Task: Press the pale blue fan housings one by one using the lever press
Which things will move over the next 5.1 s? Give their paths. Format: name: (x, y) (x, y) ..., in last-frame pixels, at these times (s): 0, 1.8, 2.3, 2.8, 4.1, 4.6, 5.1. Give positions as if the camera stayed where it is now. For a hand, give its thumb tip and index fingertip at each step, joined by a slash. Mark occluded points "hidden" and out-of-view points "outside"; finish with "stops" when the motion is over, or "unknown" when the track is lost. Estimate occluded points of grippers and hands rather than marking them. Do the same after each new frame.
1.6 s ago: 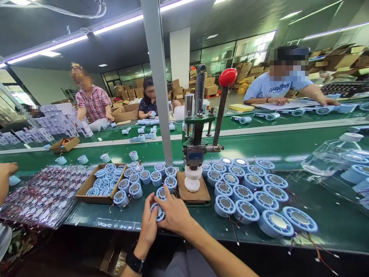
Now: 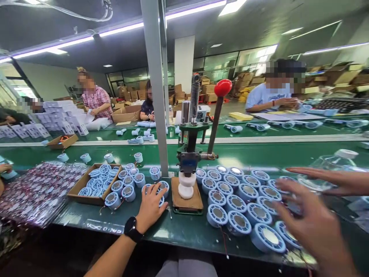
pale blue fan housing: (148, 191) outside hidden hidden hidden hidden hidden
pale blue fan housing: (163, 189) (347, 238) (301, 215) hidden hidden hidden hidden
pale blue fan housing: (155, 173) (155, 197) (165, 201) (155, 202) (298, 257) hidden hidden
pale blue fan housing: hidden (151, 157) (151, 157) (154, 158) (154, 183) (150, 184) (150, 184)
left hand: (165, 202)/(169, 190) (159, 202)/(158, 189) (152, 207)/(153, 185) (156, 160)/(157, 155) (153, 186)/(158, 178) (127, 180)/(133, 171) (97, 175)/(95, 176)
right hand: (260, 198)/(263, 179) (319, 235)/(346, 231) unknown

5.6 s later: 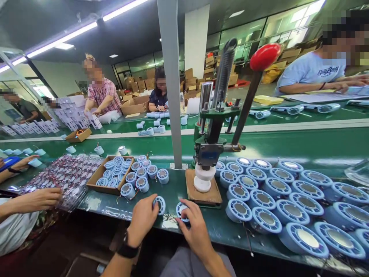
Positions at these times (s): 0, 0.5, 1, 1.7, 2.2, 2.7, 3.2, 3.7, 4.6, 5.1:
press lever with red knob: (265, 57) (265, 57) (265, 57) (265, 57) (265, 57) (261, 64) (340, 255) (262, 60) stops
pale blue fan housing: (163, 175) (163, 175) (163, 175) (163, 175) (163, 175) (163, 175) (164, 178) (172, 183) stops
pale blue fan housing: (183, 211) (189, 215) (185, 213) (185, 213) (188, 184) (203, 186) (202, 187) (202, 187) (336, 276) hidden
pale blue plastic ring: (159, 205) (169, 207) (180, 210) (185, 212) (188, 182) hidden hidden hidden hidden hidden
pale blue fan housing: hidden hidden hidden hidden hidden hidden hidden (137, 154) (170, 159) (162, 170)
left hand: (152, 203)/(155, 198) (170, 213)/(169, 194) (179, 215)/(173, 192) (186, 220)/(179, 197) (194, 191)/(190, 176) (211, 186)/(207, 173) (164, 182)/(173, 173) (164, 168)/(160, 160) (170, 158)/(168, 153) (164, 171)/(162, 167)
right hand: (180, 218)/(179, 217) (186, 221)/(184, 208) (186, 221)/(187, 202) (185, 220)/(184, 201) (262, 66)/(268, 56) (289, 23)/(245, 56) (281, 226)/(261, 224) (209, 176)/(232, 159) (309, 265)/(329, 262) unknown

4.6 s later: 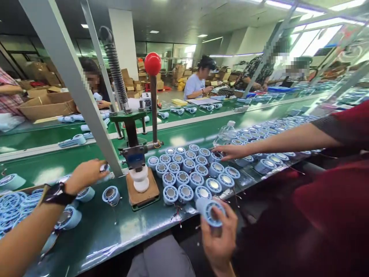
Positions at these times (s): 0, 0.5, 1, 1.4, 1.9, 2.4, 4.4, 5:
press lever with red knob: (152, 64) (152, 64) (152, 64) (152, 64) (152, 64) (152, 64) (194, 230) (151, 69)
pale blue fan housing: (111, 195) (111, 195) (111, 195) (116, 220) (125, 222) (124, 224) (126, 194) (139, 185)
pale blue fan housing: (104, 169) (70, 200) (67, 205) stops
pale blue plastic ring: hidden hidden hidden (74, 241) (102, 229) (122, 221) hidden hidden
left hand: (105, 168)/(103, 163) (97, 187)/(96, 182) (5, 231)/(11, 223) (61, 234)/(71, 222) (102, 241)/(102, 217) (123, 232)/(118, 207) (102, 189)/(105, 172) (93, 195)/(90, 180)

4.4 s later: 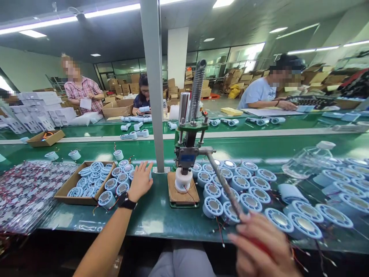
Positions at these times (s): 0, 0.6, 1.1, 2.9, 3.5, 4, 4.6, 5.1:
press lever with red knob: (259, 245) (226, 78) stops
pale blue fan housing: (146, 176) (146, 176) (146, 176) (146, 176) (163, 213) (167, 212) stops
pale blue fan housing: (118, 155) (118, 155) (133, 150) (147, 180) stops
pale blue plastic ring: hidden hidden hidden (85, 177) (147, 211) (149, 212) (164, 212) (165, 211)
left hand: (149, 178)/(152, 164) (142, 180)/(142, 168) (141, 149)/(140, 148) (91, 179)/(90, 179) (140, 221)/(143, 218) (152, 222)/(151, 197) (164, 222)/(165, 196) (166, 222)/(162, 200)
right hand: (241, 235)/(226, 229) (183, 181)/(200, 164) (178, 183)/(191, 172) (221, 195)/(219, 183) (162, 220)/(162, 219) (167, 220)/(166, 207) (166, 220)/(167, 199) (167, 222)/(162, 204)

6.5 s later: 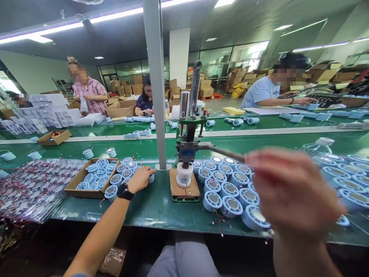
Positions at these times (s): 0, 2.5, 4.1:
press lever with red knob: (271, 165) (228, 77) (228, 77)
pale blue fan housing: (150, 176) (157, 183) (162, 204)
pale blue plastic ring: hidden (141, 204) (162, 203)
left hand: (145, 179)/(155, 173) (140, 210)/(143, 191) (161, 212)/(160, 192)
right hand: (238, 169)/(232, 164) (192, 200)/(186, 194) (164, 213)/(164, 192)

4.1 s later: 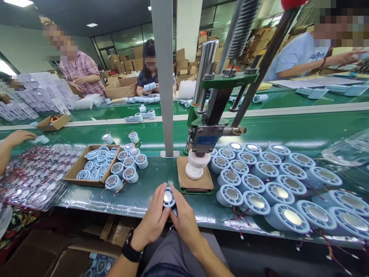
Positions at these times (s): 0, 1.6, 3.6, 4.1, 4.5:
press lever with red knob: (294, 3) (345, 7) outside stops
pale blue fan housing: (169, 198) (198, 179) (201, 168) hidden hidden
pale blue plastic ring: (169, 195) hidden (197, 164) hidden hidden
pale blue fan housing: (134, 137) (142, 139) (155, 170) stops
pale blue plastic ring: hidden hidden hidden (119, 178) (148, 200)
left hand: (168, 205)/(166, 184) (147, 131)/(145, 128) unknown

